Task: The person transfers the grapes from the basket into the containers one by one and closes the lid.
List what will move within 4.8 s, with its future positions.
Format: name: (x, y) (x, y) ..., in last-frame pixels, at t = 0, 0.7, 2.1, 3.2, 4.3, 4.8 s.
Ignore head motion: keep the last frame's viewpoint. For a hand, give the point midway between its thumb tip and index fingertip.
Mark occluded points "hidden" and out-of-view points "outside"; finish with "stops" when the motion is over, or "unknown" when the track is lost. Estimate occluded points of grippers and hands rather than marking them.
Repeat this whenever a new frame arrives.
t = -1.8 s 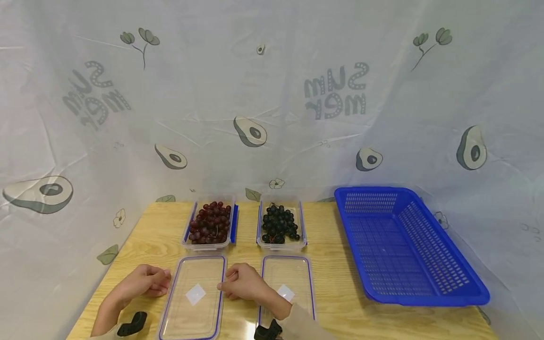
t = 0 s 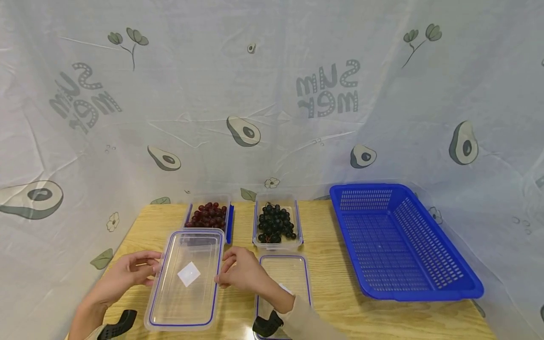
clear plastic lid with blue rim: (187, 278) (201, 217) (197, 183) (207, 213) (204, 219) (204, 219)
left hand: (166, 261) (183, 207) (178, 189) (192, 207) (191, 213) (191, 217)
right hand: (223, 270) (234, 209) (231, 184) (232, 211) stops

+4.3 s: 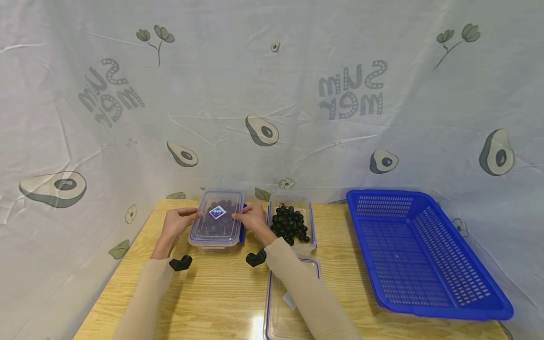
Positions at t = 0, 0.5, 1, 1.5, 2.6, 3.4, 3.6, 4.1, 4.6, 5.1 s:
left hand: (205, 211) (206, 214) (206, 214) (205, 214) (203, 218) (204, 218) (204, 217) (204, 214) (236, 231) (264, 285)
right hand: (243, 213) (243, 214) (242, 218) (241, 219) (241, 220) (242, 220) (242, 219) (242, 219) (274, 219) (317, 282)

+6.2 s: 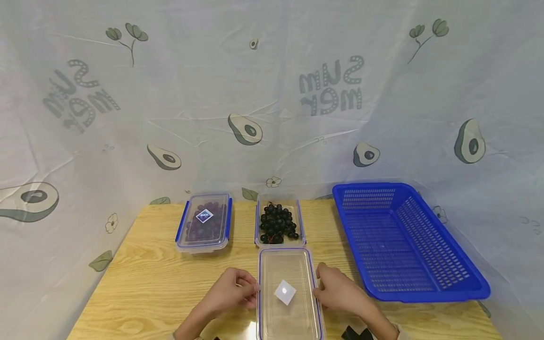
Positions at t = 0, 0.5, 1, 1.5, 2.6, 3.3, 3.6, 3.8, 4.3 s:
clear plastic lid with blue rim: (286, 293) (277, 243) (276, 219) (278, 213) (282, 196) (279, 207) (279, 210) stops
left hand: (264, 289) (255, 237) (254, 216) (262, 210) (263, 200) (265, 205) (266, 210) stops
right hand: (319, 287) (310, 235) (306, 213) (308, 206) (314, 191) (307, 200) (306, 205) (305, 205) (305, 210)

